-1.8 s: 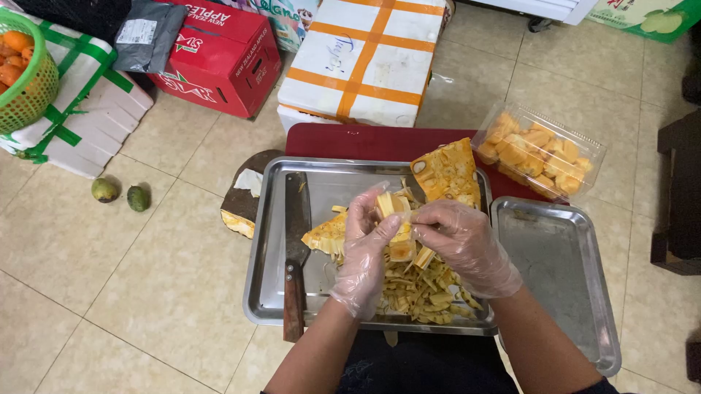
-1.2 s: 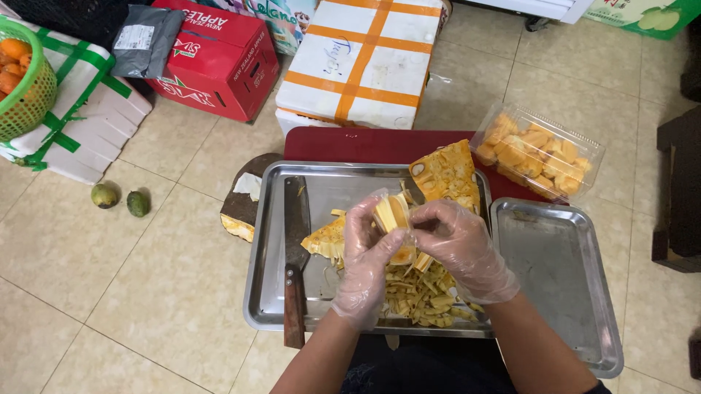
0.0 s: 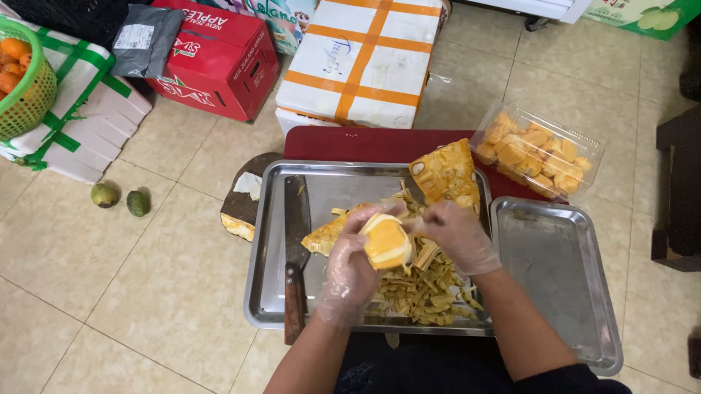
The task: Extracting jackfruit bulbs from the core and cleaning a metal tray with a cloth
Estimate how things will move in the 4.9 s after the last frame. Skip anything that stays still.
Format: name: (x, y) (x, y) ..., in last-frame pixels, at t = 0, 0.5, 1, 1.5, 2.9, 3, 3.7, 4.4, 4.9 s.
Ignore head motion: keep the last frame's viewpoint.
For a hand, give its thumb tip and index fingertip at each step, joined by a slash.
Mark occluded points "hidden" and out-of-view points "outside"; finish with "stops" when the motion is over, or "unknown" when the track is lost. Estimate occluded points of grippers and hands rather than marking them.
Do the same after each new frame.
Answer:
yellow jackfruit bulb: (386, 241) (390, 237) (398, 244) (386, 239) (371, 225) (366, 224) (372, 228) (377, 229) (385, 232)
left hand: (366, 239)/(382, 211) (376, 249)/(381, 211) (399, 250)/(397, 220) (379, 241)/(381, 214) (361, 225)/(350, 201) (358, 224)/(347, 200) (362, 226)/(353, 204) (363, 217)/(360, 200) (382, 215)/(371, 200)
right hand: (421, 229)/(423, 222) (412, 232)/(411, 228) (411, 246)/(419, 246) (411, 242)/(410, 238) (440, 238)/(427, 222) (437, 237)/(425, 224) (404, 241)/(404, 218) (417, 231)/(410, 214) (402, 236)/(399, 230)

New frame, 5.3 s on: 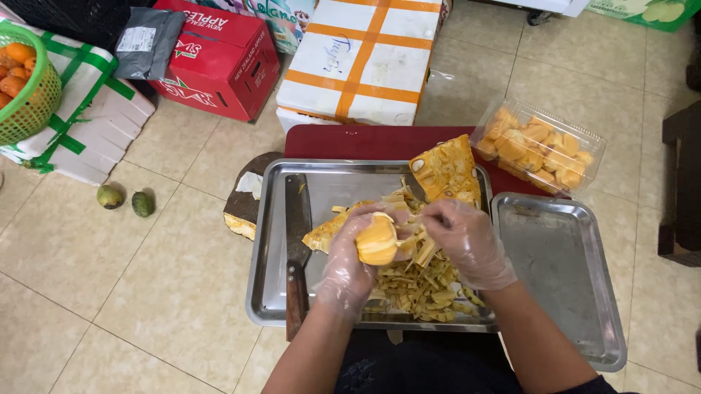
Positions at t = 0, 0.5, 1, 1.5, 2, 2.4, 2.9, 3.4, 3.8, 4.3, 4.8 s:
yellow jackfruit bulb: (377, 240) (380, 236) (385, 234) (381, 240) (385, 243) (389, 247) (391, 247) (394, 249) (395, 249) (398, 249) (398, 243)
left hand: (373, 219)/(379, 209) (369, 214)/(373, 206) (376, 214)/(377, 202) (373, 217)/(386, 210) (380, 219)/(391, 214) (387, 224)/(393, 221) (394, 222)/(398, 221) (391, 224)/(399, 223) (395, 225)/(399, 225) (398, 226)/(405, 226) (397, 220)/(405, 223)
right hand: (423, 218)/(422, 215) (401, 238)/(403, 232) (405, 240)/(406, 240) (398, 237)/(400, 231) (404, 243)/(403, 240) (411, 238)/(411, 246) (414, 239)/(415, 246) (418, 245)/(420, 252) (419, 245)/(424, 253) (415, 246)/(427, 253) (413, 237)/(423, 250)

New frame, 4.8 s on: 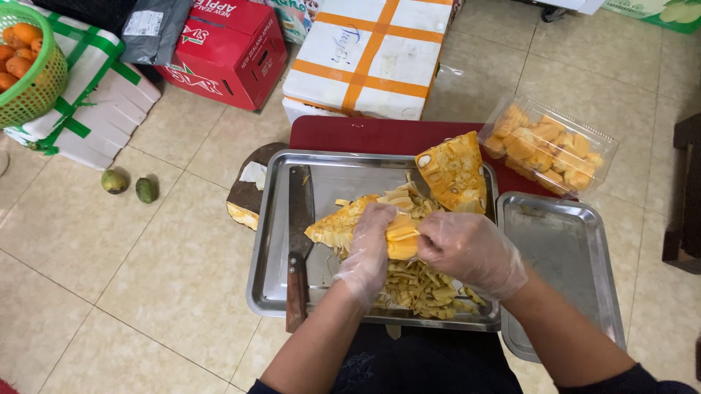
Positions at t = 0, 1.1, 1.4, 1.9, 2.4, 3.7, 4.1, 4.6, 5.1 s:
yellow jackfruit bulb: (402, 238) (399, 231) (387, 232) (395, 234) (406, 242) (407, 250) (409, 253) (409, 246) (404, 234)
left hand: (403, 214)/(410, 218) (391, 202)/(394, 204) (380, 199)/(389, 203) (394, 226)/(401, 206) (421, 259)/(402, 190) (409, 273)/(417, 193) (414, 276)/(422, 194) (408, 267)/(405, 188) (409, 256)/(392, 183)
right hand: (418, 232)/(427, 245) (417, 209)/(422, 216) (427, 210)/(424, 211) (428, 225)/(422, 222) (413, 237)/(420, 230) (416, 249)/(420, 240) (421, 249)/(422, 245) (424, 231)/(418, 232) (429, 222)/(433, 208)

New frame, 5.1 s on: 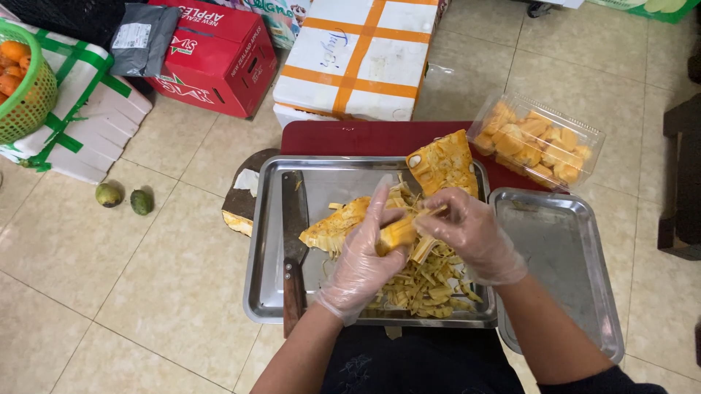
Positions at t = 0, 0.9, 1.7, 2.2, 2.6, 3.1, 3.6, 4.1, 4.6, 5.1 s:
yellow jackfruit bulb: (398, 234) (396, 225) (382, 232) (386, 237) (389, 240) (380, 242) (380, 246) (380, 248) (381, 238) (382, 242)
left hand: (404, 255)/(384, 184) (414, 248)/(395, 209) (378, 242)/(380, 210) (367, 226)/(383, 225) (379, 219)/(399, 222) (374, 215)/(384, 229) (379, 223)/(383, 228) (375, 219)/(389, 232) (371, 201)/(383, 219) (393, 205)/(390, 217)
right hand: (422, 221)/(426, 207) (427, 216)/(436, 207) (428, 217)/(426, 209) (407, 239)/(395, 215) (399, 245)/(385, 210) (403, 229)/(395, 234) (400, 235)/(395, 234) (420, 226)/(413, 219) (392, 227)/(394, 226) (384, 238)/(389, 226)

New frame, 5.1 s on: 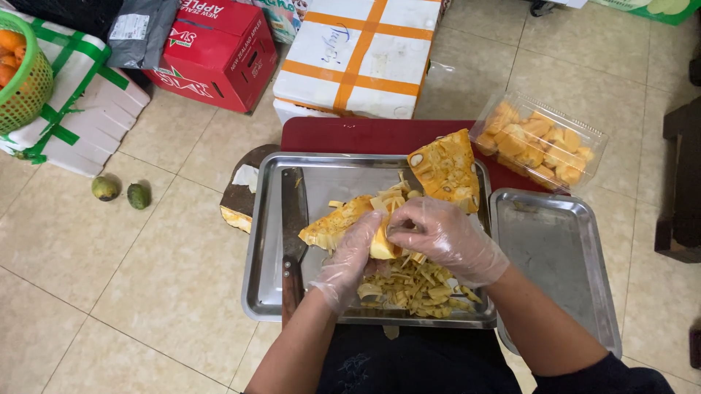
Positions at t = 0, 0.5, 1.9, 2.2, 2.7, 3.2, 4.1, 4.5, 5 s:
yellow jackfruit bulb: (383, 240) (387, 239) (442, 248) (445, 252) (441, 253) (351, 233) (306, 232) (303, 212) (313, 206)
left hand: (395, 203)/(392, 215) (396, 203)/(388, 209) (457, 257)/(444, 197) (458, 262)/(446, 204) (456, 262)/(435, 204) (373, 238)/(345, 213) (322, 234)/(298, 218) (319, 211)/(302, 201) (329, 196)/(323, 196)
right hand: (386, 237)/(391, 224) (403, 221)/(393, 218) (438, 243)/(439, 225) (440, 249)/(439, 228) (434, 254)/(435, 230) (456, 229)/(456, 216) (472, 225)/(473, 217) (473, 226)/(472, 216) (536, 249)/(538, 241)

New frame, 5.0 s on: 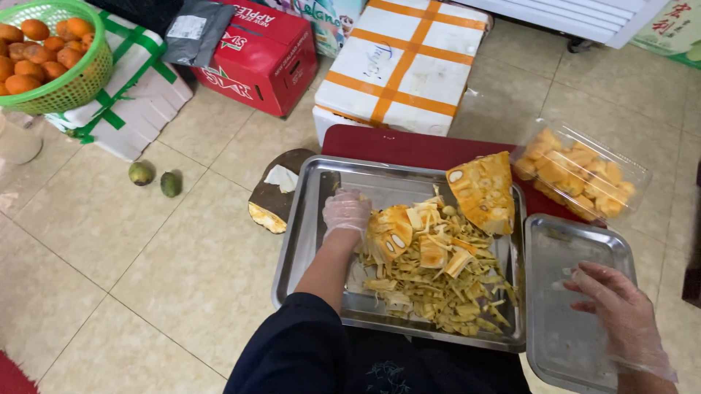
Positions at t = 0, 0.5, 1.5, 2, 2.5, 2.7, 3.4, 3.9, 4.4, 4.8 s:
small empty metal tray: (580, 304) (580, 304) (580, 304) (555, 321) (598, 336) (574, 242) (364, 162) (230, 235) (64, 294) outside
left hand: (366, 201)/(359, 200) (472, 197)/(448, 149) (538, 140)/(502, 139) (537, 144)/(487, 135) (535, 169)/(498, 168) (506, 146)/(474, 158) (260, 194)/(262, 193) (128, 323)/(132, 314) outside outside
right hand: (576, 274)/(578, 266) (566, 241)/(566, 231) (611, 237)/(617, 231) (591, 392)/outside (662, 392)/(667, 390) (659, 303)/(646, 287) (426, 81)/(428, 78) (222, 126)/(230, 107) (11, 166)/(27, 161) outside

